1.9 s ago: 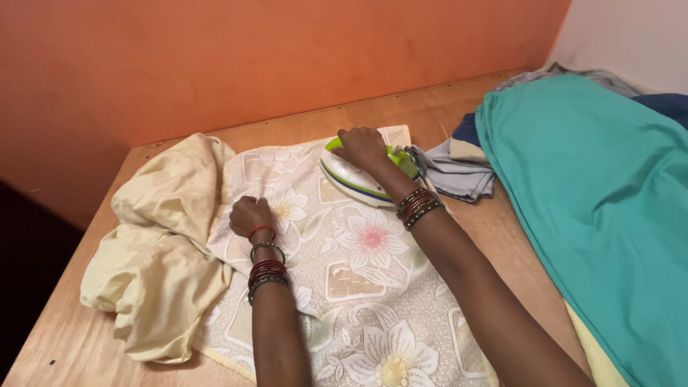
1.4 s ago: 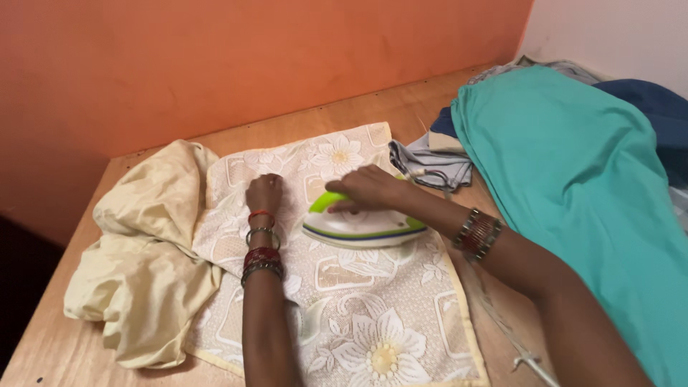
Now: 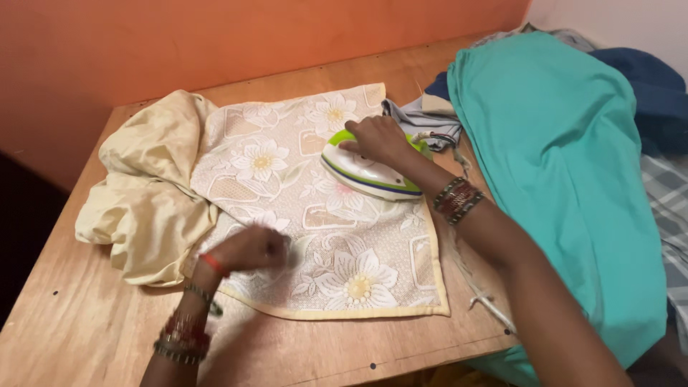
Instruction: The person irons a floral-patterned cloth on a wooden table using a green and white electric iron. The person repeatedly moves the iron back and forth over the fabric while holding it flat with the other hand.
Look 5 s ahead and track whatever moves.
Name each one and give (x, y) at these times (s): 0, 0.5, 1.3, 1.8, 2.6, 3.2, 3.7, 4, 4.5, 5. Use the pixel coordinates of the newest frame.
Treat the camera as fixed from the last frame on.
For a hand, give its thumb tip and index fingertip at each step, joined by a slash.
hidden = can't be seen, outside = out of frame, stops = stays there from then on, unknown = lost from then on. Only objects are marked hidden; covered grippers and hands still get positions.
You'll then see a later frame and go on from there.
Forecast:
green and white electric iron: (372, 169) (360, 167) (353, 170) (337, 126) (339, 133) (344, 130) (345, 127) (352, 156) (354, 109) (350, 142)
floral-patterned cloth: (317, 204) (321, 215) (318, 223) (307, 219) (306, 222) (302, 236) (299, 237) (303, 235) stops
left hand: (284, 261)/(282, 257) (276, 290)/(271, 286) (274, 175)/(272, 157) (257, 172)/(251, 154) (353, 186)/(343, 188) (337, 153)/(333, 163) (292, 154)/(284, 144) (292, 155)/(284, 143) (294, 154)/(287, 142) (284, 157)/(278, 144)
right hand: (341, 148)/(355, 134) (334, 158)/(335, 141) (323, 159)/(335, 141) (308, 108)/(318, 96) (319, 119)/(312, 105) (329, 114)/(316, 97) (325, 107)/(321, 93) (335, 141)/(325, 121) (338, 89)/(334, 76) (329, 132)/(319, 111)

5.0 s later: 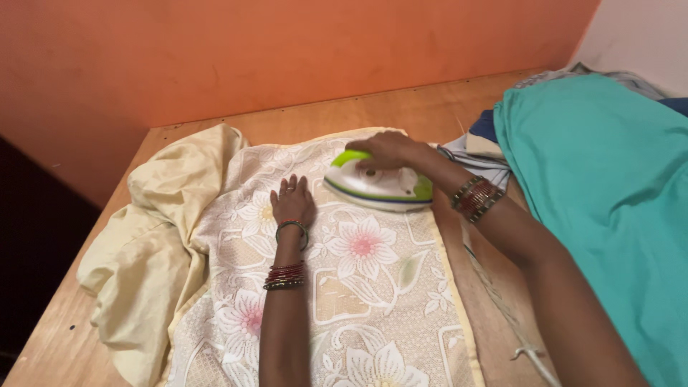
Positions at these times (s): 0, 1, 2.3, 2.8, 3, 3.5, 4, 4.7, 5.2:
green and white electric iron: (378, 181) (359, 175) (373, 183) (408, 249) (398, 231) (378, 167) (379, 173) (381, 163) (379, 171)
left hand: (308, 191)/(303, 176) (263, 170)/(261, 171) (289, 210)/(292, 208) (299, 213)/(302, 204) (299, 213)/(302, 205) (296, 210)/(300, 204) (297, 209)/(300, 202) (344, 206)/(339, 199) (419, 310)/(421, 263)
right hand: (358, 170)/(348, 148) (341, 166)/(329, 148) (355, 172)/(345, 147) (387, 248)/(363, 217) (379, 227)/(360, 198) (359, 149)/(356, 130) (356, 159)/(356, 137) (360, 148)/(359, 128) (358, 160)/(355, 140)

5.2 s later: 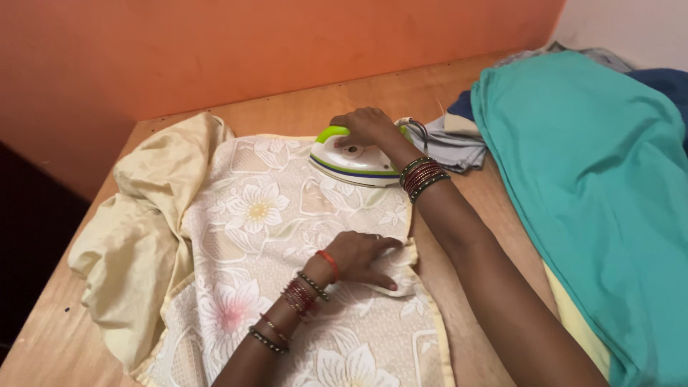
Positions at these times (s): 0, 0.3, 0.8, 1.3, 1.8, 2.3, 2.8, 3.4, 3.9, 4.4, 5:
green and white electric iron: (358, 158) (369, 188) (365, 155) (369, 162) (381, 158) (373, 172) (347, 159) (343, 175) (362, 193) (320, 153) (337, 197)
floral-patterned cloth: (306, 263) (304, 265) (311, 261) (309, 266) (310, 271) (308, 270) (315, 271) (311, 272) (319, 274) stops
left hand: (394, 289)/(398, 244) (392, 300)/(410, 253) (345, 250)/(360, 236) (330, 224)/(311, 194) (328, 232)/(310, 198) (331, 232)/(298, 195) (333, 234)/(289, 197) (330, 232)/(282, 195) (325, 235)/(281, 199) (323, 234)/(276, 199) (265, 217)/(261, 207)
right hand: (337, 148)/(333, 128) (347, 181)/(338, 157) (346, 140)/(345, 121) (348, 150)/(347, 128) (360, 144)/(356, 121) (353, 164)/(345, 142) (327, 150)/(321, 130) (323, 171)/(321, 148) (335, 191)/(342, 167) (289, 142)/(303, 127) (310, 197)/(313, 173)

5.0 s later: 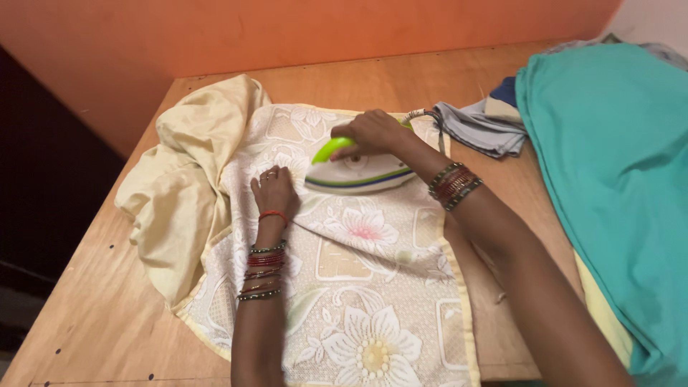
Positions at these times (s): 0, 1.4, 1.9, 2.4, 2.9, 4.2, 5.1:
green and white electric iron: (360, 166) (382, 167) (410, 134) (417, 61) (412, 70) (385, 126) (390, 122)
floral-patterned cloth: (335, 239) (334, 236) (337, 236) (334, 195) (349, 158) (341, 174) (339, 178)
left hand: (287, 181)/(285, 171) (307, 178)/(303, 178) (382, 187)/(374, 162) (381, 130)/(366, 108) (348, 98)/(344, 91) (324, 143)/(327, 132) (327, 158)/(326, 144)
right hand: (334, 162)/(339, 140) (354, 163)/(363, 141) (419, 111)/(434, 98) (443, 58)/(451, 56) (431, 49)/(443, 45) (357, 104)/(376, 92) (360, 99)/(377, 86)

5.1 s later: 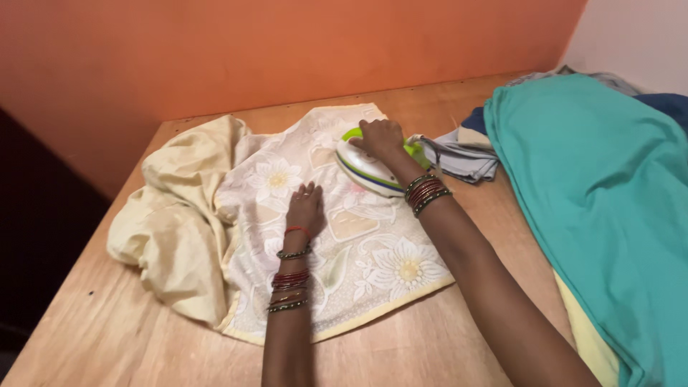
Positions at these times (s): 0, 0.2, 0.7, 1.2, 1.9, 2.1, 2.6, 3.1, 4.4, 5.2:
green and white electric iron: (380, 163) (377, 164) (375, 160) (381, 186) (374, 178) (387, 204) (366, 176) (355, 176) (344, 168) (364, 230)
floral-patterned cloth: (331, 218) (336, 222) (339, 229) (338, 232) (339, 231) (343, 235) (342, 233) (339, 233) (343, 234) (340, 229)
left hand: (320, 199)/(318, 186) (327, 201)/(320, 186) (340, 206)/(333, 195) (452, 279)/(462, 255) (318, 207)/(310, 192) (318, 209)/(313, 193) (316, 207)/(311, 192) (298, 195)/(297, 192) (291, 194)/(292, 196) (279, 196)/(287, 195)
right hand: (350, 143)/(365, 131) (350, 144)/(365, 131) (348, 143)/(363, 131) (357, 170)/(368, 153) (348, 166)/(356, 148) (364, 196)/(375, 179) (340, 160)/(357, 146) (328, 162)/(339, 148) (314, 154)/(328, 138) (349, 237)/(346, 207)

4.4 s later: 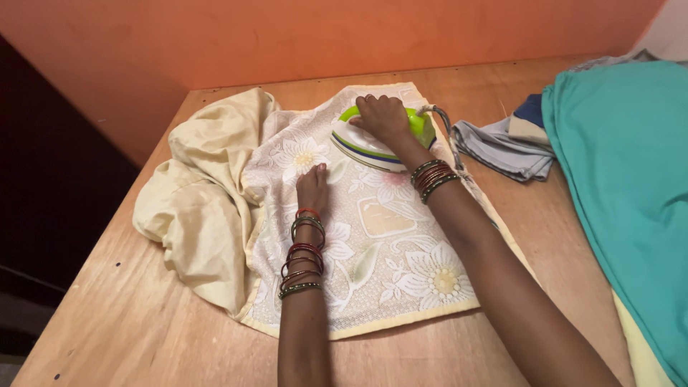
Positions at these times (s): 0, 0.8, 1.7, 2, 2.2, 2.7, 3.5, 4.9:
green and white electric iron: (378, 140) (399, 209) (362, 154) (391, 206) (415, 217) (412, 150) (422, 156) (438, 178)
floral-patterned cloth: (371, 210) (369, 204) (373, 208) (374, 214) (370, 211) (372, 211) (370, 211) (372, 229)
left hand: (321, 164)/(320, 166) (310, 166)/(317, 165) (301, 161)/(300, 155) (312, 168)/(312, 164) (321, 174)/(318, 168) (331, 182)/(324, 172) (333, 185)/(328, 169) (384, 191)/(375, 192)
right hand: (348, 123)/(364, 107) (383, 215)/(382, 184) (333, 154)/(345, 128) (370, 196)/(371, 171) (395, 195)/(382, 164) (405, 118)/(402, 109) (412, 129)/(411, 116) (421, 154)/(422, 138)

